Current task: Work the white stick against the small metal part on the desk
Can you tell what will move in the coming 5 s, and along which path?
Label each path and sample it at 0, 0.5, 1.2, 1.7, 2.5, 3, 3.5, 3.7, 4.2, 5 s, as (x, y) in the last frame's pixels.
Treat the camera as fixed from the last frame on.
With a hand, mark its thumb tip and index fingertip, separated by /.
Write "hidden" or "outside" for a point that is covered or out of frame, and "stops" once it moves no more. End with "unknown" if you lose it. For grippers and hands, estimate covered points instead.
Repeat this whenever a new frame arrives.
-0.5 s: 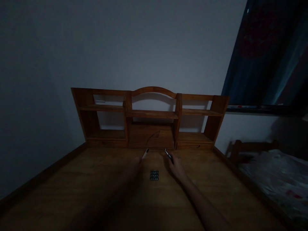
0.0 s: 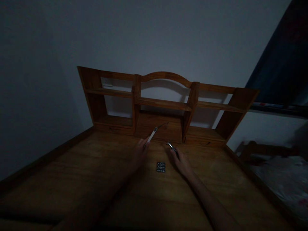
white toothbrush-like stick: (151, 137) (164, 146) (163, 144) (161, 144) (161, 143) (162, 143) (162, 144) (163, 144) stops
left hand: (149, 143)/(151, 138) (158, 151)/(162, 143) stops
right hand: (173, 151)/(170, 149) (174, 150)/(172, 148) (175, 149)/(173, 149) (176, 149)/(173, 149) (176, 149)/(173, 150) (176, 149)/(174, 150) (177, 149)/(174, 150) (177, 149)/(174, 149) (178, 148)/(174, 149) (176, 147)/(175, 156)

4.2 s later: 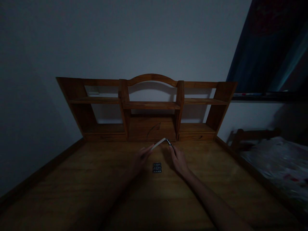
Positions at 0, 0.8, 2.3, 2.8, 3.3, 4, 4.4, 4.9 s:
right hand: (171, 147)/(168, 148) (169, 146)/(170, 155) (169, 148)/(165, 151) stops

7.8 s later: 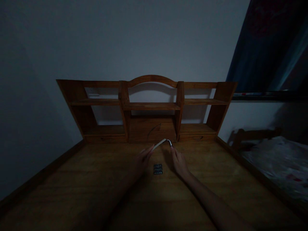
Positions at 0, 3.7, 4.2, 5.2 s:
white toothbrush-like stick: (157, 145) (143, 144) (143, 142) (143, 139)
metal razor handle: (171, 146) (154, 158) (154, 158) (160, 151)
left hand: (152, 153)/(154, 145) (147, 148)/(148, 154) unknown

